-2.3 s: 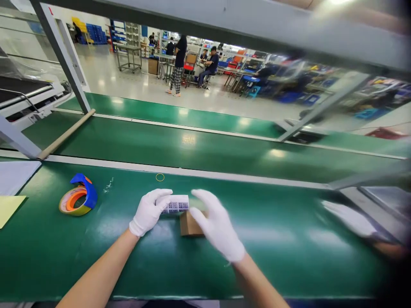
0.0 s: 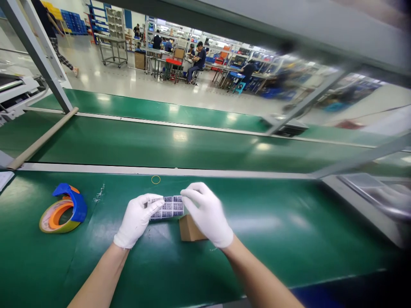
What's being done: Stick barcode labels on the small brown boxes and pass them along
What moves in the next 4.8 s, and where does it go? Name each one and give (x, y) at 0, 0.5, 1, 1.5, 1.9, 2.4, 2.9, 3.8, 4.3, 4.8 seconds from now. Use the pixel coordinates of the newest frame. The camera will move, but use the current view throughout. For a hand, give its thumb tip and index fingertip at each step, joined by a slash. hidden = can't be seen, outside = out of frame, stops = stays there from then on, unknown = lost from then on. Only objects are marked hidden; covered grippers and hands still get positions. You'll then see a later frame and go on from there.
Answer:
barcode label sheet: (168, 207) (164, 209) (162, 209) (168, 209) (164, 199) (165, 199) (163, 200) (161, 196) stops
small brown box: hidden hidden hidden hidden hidden hidden hidden (268, 194) (226, 281) (212, 250)
small barcode sticker: hidden hidden hidden (182, 204) (218, 226) (207, 228) (207, 228) (204, 221) stops
left hand: (164, 201)/(164, 200) (166, 202)/(166, 199) (164, 199)/(168, 196) (169, 204)/(173, 196) (163, 195)/(163, 190) (164, 196)/(160, 189) stops
right hand: (187, 196)/(180, 196) (181, 198)/(172, 180) (174, 199)/(169, 179) (186, 205)/(180, 190) (229, 219)/(224, 198) (221, 220)/(211, 198) (221, 221)/(209, 197) (282, 185)/(293, 172) (238, 267)/(248, 240) (236, 232)/(231, 214)

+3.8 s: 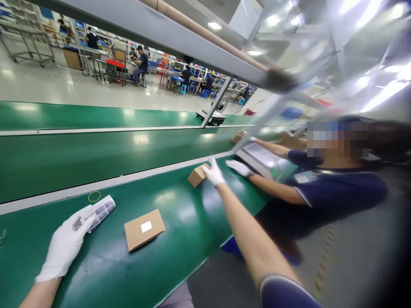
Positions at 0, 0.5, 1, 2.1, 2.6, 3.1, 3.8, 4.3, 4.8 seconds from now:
small brown box: (145, 230) (145, 230) (145, 230) (145, 230) (145, 230) (145, 230) (145, 230) (145, 230) (134, 201)
small brown box: (198, 175) (165, 268) (151, 246) (151, 246) (151, 246) (151, 246) (151, 246) (151, 246) (145, 219)
small barcode sticker: (146, 227) (146, 227) (146, 227) (146, 227) (146, 227) (146, 227) (146, 227) (142, 214) (138, 202)
small barcode sticker: hidden hidden hidden (155, 243) (155, 243) (153, 244) (156, 238) (156, 238) (144, 215)
small barcode sticker: hidden hidden hidden (147, 219) (147, 219) (145, 221) (166, 214) (176, 210) hidden
left hand: (93, 214)/(93, 208) (95, 214)/(93, 206) (95, 214)/(94, 207) (95, 214)/(92, 207) (95, 214)/(92, 206) (96, 213)/(93, 206) (89, 214)/(77, 202) (159, 262)/(155, 221) (142, 228)/(145, 201)
right hand: (204, 165)/(210, 153) (173, 249)/(179, 221) (165, 220)/(161, 205) (160, 230)/(148, 224) (161, 229)/(148, 224) (158, 235)/(144, 220) (179, 225)/(179, 215) (179, 223)/(177, 212) (182, 224)/(178, 215)

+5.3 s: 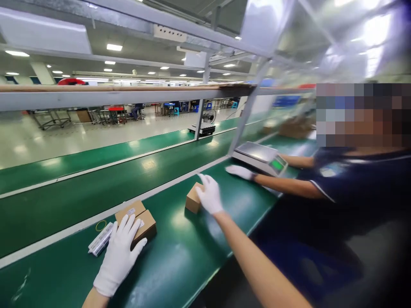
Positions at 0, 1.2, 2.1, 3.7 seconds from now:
barcode label sheet: (101, 239) (105, 235) (106, 235) (106, 258)
small brown box: (196, 198) (152, 255) stops
left hand: (142, 238)/(140, 221) (98, 238)/(97, 233) (99, 238)/(99, 233) (102, 255)/(107, 250)
right hand: (198, 189)/(196, 175) (150, 230)/(151, 236) (154, 237)/(158, 231) (119, 244)/(116, 244)

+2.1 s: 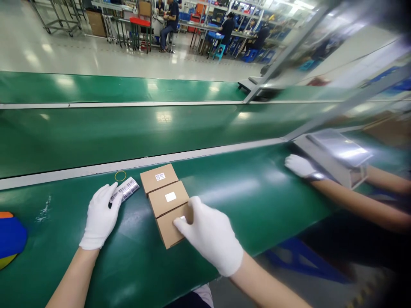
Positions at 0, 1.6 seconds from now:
barcode label sheet: (125, 190) (130, 237)
left hand: (119, 194)/(118, 185) (126, 235)/(131, 222)
right hand: (185, 217)/(194, 216) (149, 227)/(144, 226)

